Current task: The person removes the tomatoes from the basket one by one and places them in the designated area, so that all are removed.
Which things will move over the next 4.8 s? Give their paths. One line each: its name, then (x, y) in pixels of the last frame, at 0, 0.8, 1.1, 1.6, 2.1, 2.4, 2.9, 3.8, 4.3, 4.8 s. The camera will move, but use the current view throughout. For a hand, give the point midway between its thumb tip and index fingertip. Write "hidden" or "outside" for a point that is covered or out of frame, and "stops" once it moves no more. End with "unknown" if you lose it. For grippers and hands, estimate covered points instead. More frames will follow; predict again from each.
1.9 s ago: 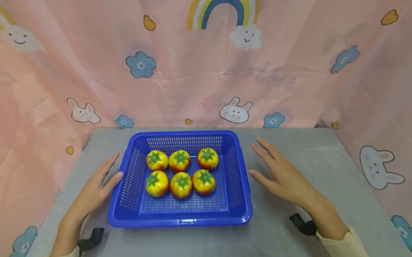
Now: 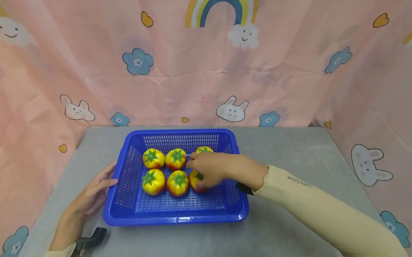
yellow-red tomato: (200, 181) (199, 181) (198, 181) (200, 177) (204, 165) (210, 160) (227, 149) (250, 146) (251, 147) (249, 150)
right hand: (196, 177) (199, 181) (198, 182) (200, 179) (205, 166) (211, 162) (231, 149) (254, 145) (255, 146) (253, 149)

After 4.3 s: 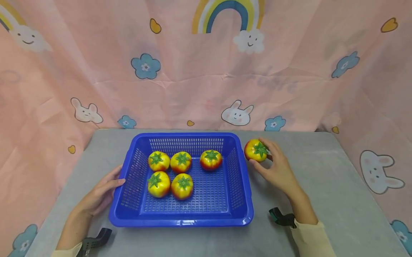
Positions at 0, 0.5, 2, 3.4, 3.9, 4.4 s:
right hand: (261, 150) (258, 153) (260, 153) (254, 149) (247, 146) (229, 139)

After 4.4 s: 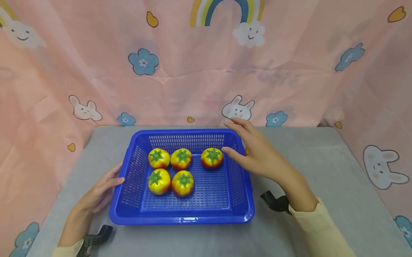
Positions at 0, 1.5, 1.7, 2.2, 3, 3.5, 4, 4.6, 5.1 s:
yellow-red tomato: (212, 158) (209, 158) (206, 159) (204, 161) (202, 157) (208, 151) (222, 149) (240, 148) (251, 150)
right hand: (230, 136) (209, 157) (208, 158) (206, 159) (204, 155) (210, 151) (223, 149) (242, 146) (253, 148)

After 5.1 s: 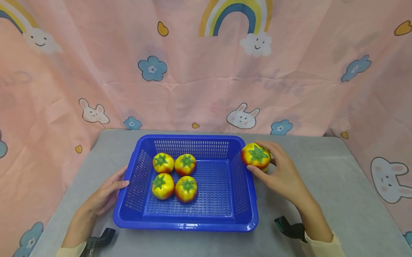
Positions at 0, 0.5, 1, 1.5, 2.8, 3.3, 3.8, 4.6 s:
yellow-red tomato: (256, 157) (261, 158) (265, 158) (271, 157) (279, 157) (281, 157) (283, 160) (281, 162)
right hand: (257, 155) (263, 156) (267, 157) (273, 155) (281, 155) (284, 155) (285, 157) (283, 159)

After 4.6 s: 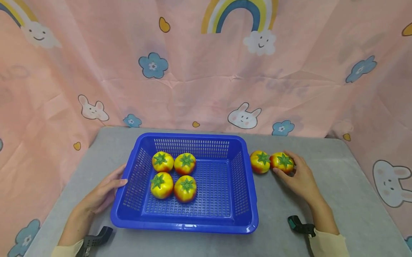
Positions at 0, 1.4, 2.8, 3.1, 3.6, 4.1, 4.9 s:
right hand: (285, 160) (285, 160) (265, 156) (255, 155) (240, 152) (217, 156) (192, 166)

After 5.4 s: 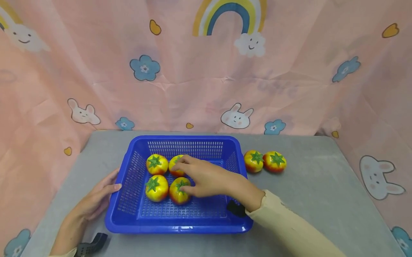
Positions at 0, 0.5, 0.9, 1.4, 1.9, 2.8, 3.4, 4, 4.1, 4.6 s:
yellow-red tomato: (180, 191) (180, 192) (180, 194) (180, 196) (181, 196) (187, 186) (197, 176) (216, 167) (220, 165) (240, 161)
right hand: (182, 180) (184, 191) (184, 194) (183, 197) (184, 195) (189, 185) (199, 175) (217, 166) (222, 165) (243, 158)

